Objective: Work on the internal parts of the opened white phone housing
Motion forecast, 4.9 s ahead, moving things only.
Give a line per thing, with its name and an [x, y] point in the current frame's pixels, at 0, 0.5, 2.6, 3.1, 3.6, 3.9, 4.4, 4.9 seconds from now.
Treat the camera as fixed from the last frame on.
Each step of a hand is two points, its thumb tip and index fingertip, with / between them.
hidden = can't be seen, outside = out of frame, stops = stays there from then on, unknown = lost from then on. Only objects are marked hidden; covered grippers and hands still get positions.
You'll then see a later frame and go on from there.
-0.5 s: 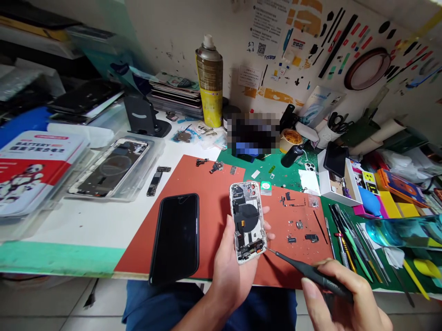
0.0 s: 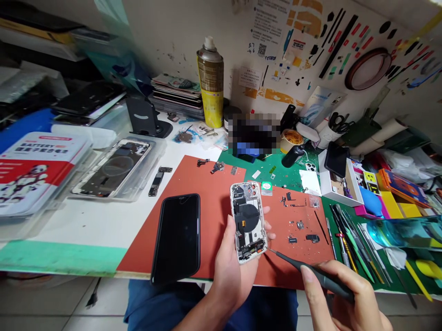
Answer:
black precision screwdriver: hidden [397, 298] [420, 300] [371, 241] hidden hidden hidden hidden

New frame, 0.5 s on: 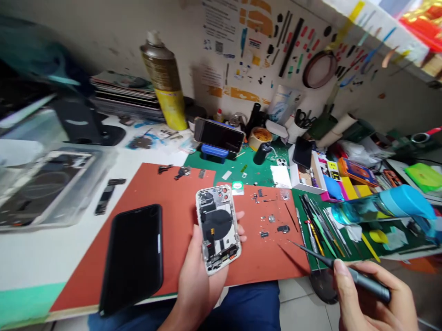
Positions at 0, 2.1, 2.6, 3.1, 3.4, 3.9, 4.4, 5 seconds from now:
black precision screwdriver: [349, 274] [374, 270] [337, 225] hidden hidden hidden hidden hidden
right hand: [330, 267]/[353, 264] [371, 266]/[367, 261] [344, 237]/[339, 230] unknown

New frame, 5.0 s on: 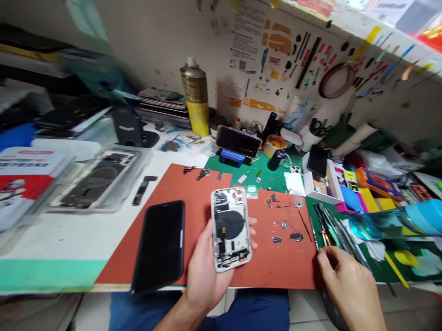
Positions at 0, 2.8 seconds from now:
small black bottle: [276, 160] [310, 257]
right hand: [320, 250]/[321, 260] [306, 252]/[315, 223]

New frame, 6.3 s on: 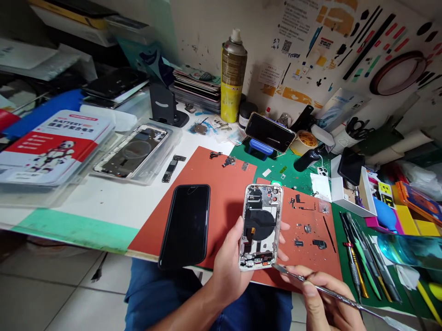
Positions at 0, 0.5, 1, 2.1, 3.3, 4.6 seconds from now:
opened white phone housing: [261, 227] [261, 226] [260, 223] stops
slim metal pry tool: hidden hidden hidden [303, 295] [305, 294] [319, 287]
left hand: [246, 214]/[280, 217] [246, 214]/[280, 217] [247, 209]/[279, 209] [243, 207]/[274, 208] [242, 207]/[272, 208] [245, 207]/[278, 216]

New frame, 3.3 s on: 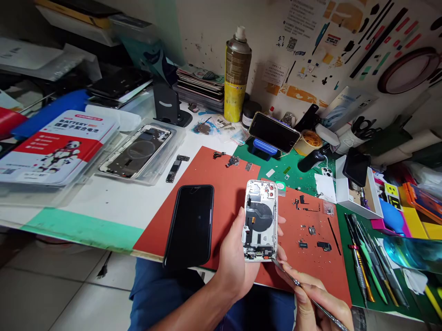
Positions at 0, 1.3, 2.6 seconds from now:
opened white phone housing: [260, 221] [263, 223] [266, 227]
slim metal pry tool: [311, 298] [325, 291] [381, 307]
left hand: [246, 208]/[277, 209] [250, 208]/[283, 217] [253, 211]/[285, 216]
right hand: [297, 284]/[303, 291] [307, 282]/[310, 280] [367, 292]/[353, 286]

